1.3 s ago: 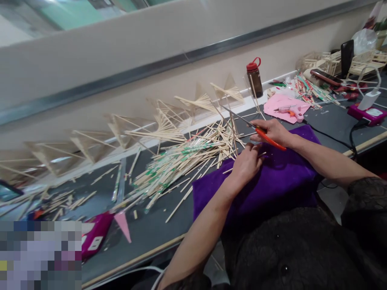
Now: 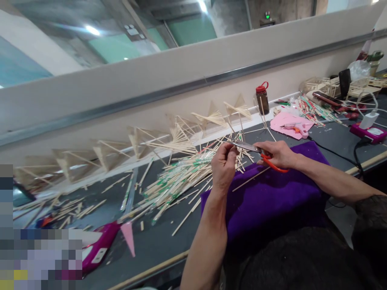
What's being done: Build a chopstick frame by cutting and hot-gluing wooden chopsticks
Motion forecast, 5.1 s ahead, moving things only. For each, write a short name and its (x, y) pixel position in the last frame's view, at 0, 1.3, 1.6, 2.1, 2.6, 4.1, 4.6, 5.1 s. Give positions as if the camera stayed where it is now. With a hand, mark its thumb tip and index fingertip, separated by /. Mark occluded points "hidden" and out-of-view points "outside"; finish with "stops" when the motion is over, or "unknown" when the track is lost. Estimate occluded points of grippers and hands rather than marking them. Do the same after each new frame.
wooden chopstick: (235, 149) (238, 156) (238, 156) (238, 159) (238, 155) (237, 159) stops
left hand: (235, 148)/(236, 148) (243, 154)/(243, 159) (244, 153)/(241, 164) (247, 152)/(239, 167) (243, 152)/(242, 156) (245, 155)/(242, 160) (240, 155)/(241, 158) (243, 156)/(245, 162)
right hand: (257, 163)/(251, 149) (255, 170)/(249, 151) (256, 170)/(249, 151) (258, 170)/(250, 152) (256, 166)/(251, 152) (255, 172)/(250, 156) stops

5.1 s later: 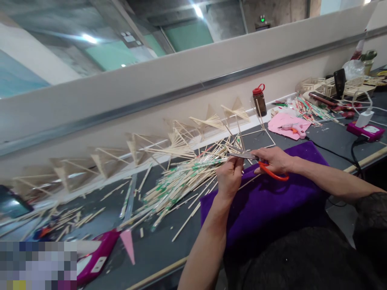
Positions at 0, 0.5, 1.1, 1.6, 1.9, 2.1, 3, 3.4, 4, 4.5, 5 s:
wooden chopstick: (236, 162) (235, 163) (236, 158) (236, 160) (236, 161) (236, 162) (233, 186) (233, 160) (232, 175) (231, 192) (231, 195)
left hand: (242, 158)/(243, 164) (245, 157)/(243, 162) (239, 157)/(239, 158) (237, 158)/(237, 160) (239, 161)/(241, 163) (239, 159)/(243, 162) (243, 160)/(243, 167) (235, 159)/(238, 160) (240, 162)/(245, 164) (247, 160)/(246, 169) (243, 163)/(243, 170)
right hand: (254, 173)/(248, 156) (256, 173)/(249, 157) (254, 170)/(250, 158) (253, 172)/(250, 157) (254, 173)/(248, 157) (255, 173)/(250, 158) (262, 164)/(249, 159) (260, 165)/(252, 160) (257, 175)/(250, 159) (261, 168)/(251, 162) (264, 167)/(253, 163)

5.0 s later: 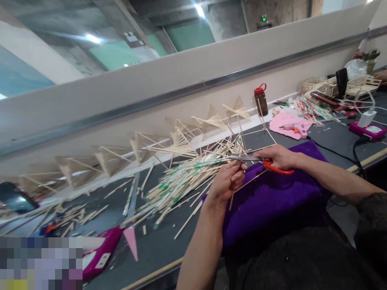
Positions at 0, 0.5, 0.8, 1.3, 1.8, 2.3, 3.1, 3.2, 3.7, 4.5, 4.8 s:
orange-handled scissors: (262, 162) (264, 162) (267, 163) (267, 162) (264, 167) (267, 172) (266, 167) (268, 165) (268, 160) (262, 167) (259, 167)
wooden chopstick: (233, 193) (232, 195) (230, 198) (232, 197) hidden hidden hidden hidden (231, 195) (239, 164) (240, 166)
left hand: (245, 161)/(245, 169) (244, 160)/(248, 167) (246, 160)/(250, 166) (247, 159)/(250, 166) (244, 160)/(249, 170) (240, 164)/(249, 179) (245, 162)/(252, 171) (246, 162)/(252, 170) (247, 162)/(250, 167) (241, 162)/(241, 167) (247, 166)/(248, 172)
right hand: (265, 166)/(254, 162) (265, 166)/(255, 161) (265, 166)/(256, 160) (265, 166)/(257, 159) (264, 168)/(255, 164) (268, 173)/(255, 166) (267, 167)/(257, 163) (267, 166)/(258, 162) (267, 165)/(259, 159) (258, 176)/(252, 161) (257, 182)/(248, 160)

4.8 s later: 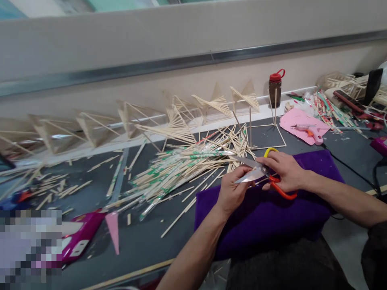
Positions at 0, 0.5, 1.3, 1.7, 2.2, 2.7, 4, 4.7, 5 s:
orange-handled scissors: (266, 173) (267, 173) (265, 170) (272, 160) (269, 163) stops
wooden chopstick: (245, 171) (247, 175) (248, 173) (255, 160) (252, 162) (252, 164) hidden (254, 162) (254, 162)
left hand: (254, 173)/(254, 179) (252, 169)/(248, 177) (254, 170)/(246, 170) (254, 157)/(254, 155) (255, 159)/(254, 160) (256, 159)/(257, 165) (258, 164)/(261, 165) (252, 158)/(252, 167) (255, 158)/(252, 163)
right hand: (262, 191)/(254, 162) (266, 180)/(256, 165) (266, 176)/(257, 162) (270, 165)/(263, 153) (263, 175)/(261, 153) (262, 181)/(259, 153) (263, 185)/(256, 154) (271, 170)/(260, 156) (270, 169)/(260, 156)

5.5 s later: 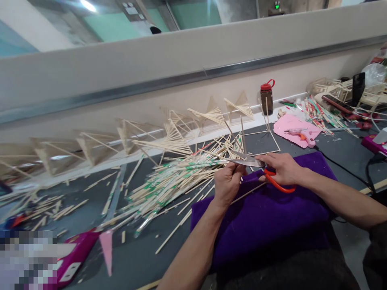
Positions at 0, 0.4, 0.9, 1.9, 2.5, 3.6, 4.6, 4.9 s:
left hand: (243, 165)/(245, 174) (245, 167)/(245, 181) (249, 166)/(244, 185) (240, 162)/(242, 167) (241, 163)/(241, 168) (241, 165)/(242, 167) (249, 166)/(255, 170) (247, 166)/(250, 178)

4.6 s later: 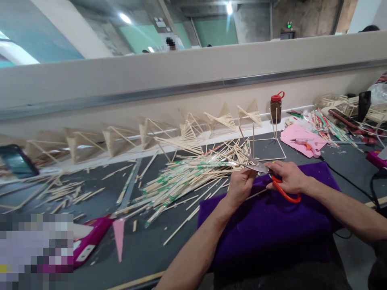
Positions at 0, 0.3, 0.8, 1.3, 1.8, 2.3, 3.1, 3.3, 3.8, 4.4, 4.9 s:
left hand: (257, 170)/(261, 174) (256, 169)/(257, 181) (255, 168)/(251, 183) (252, 167)/(253, 171) (253, 170)/(256, 176) (258, 167)/(255, 175) (252, 167)/(251, 173) (250, 167)/(252, 170) (250, 167)/(251, 175) (254, 169)/(253, 181) (256, 171)/(259, 178)
right hand: (265, 188)/(263, 167) (265, 189)/(262, 167) (272, 179)/(263, 167) (268, 182)/(263, 167) (265, 188)/(261, 166) (266, 187)/(260, 166) (272, 178)/(262, 168) (271, 178)/(262, 166) (265, 184)/(262, 165) (266, 185)/(261, 168) (273, 179)/(261, 167)

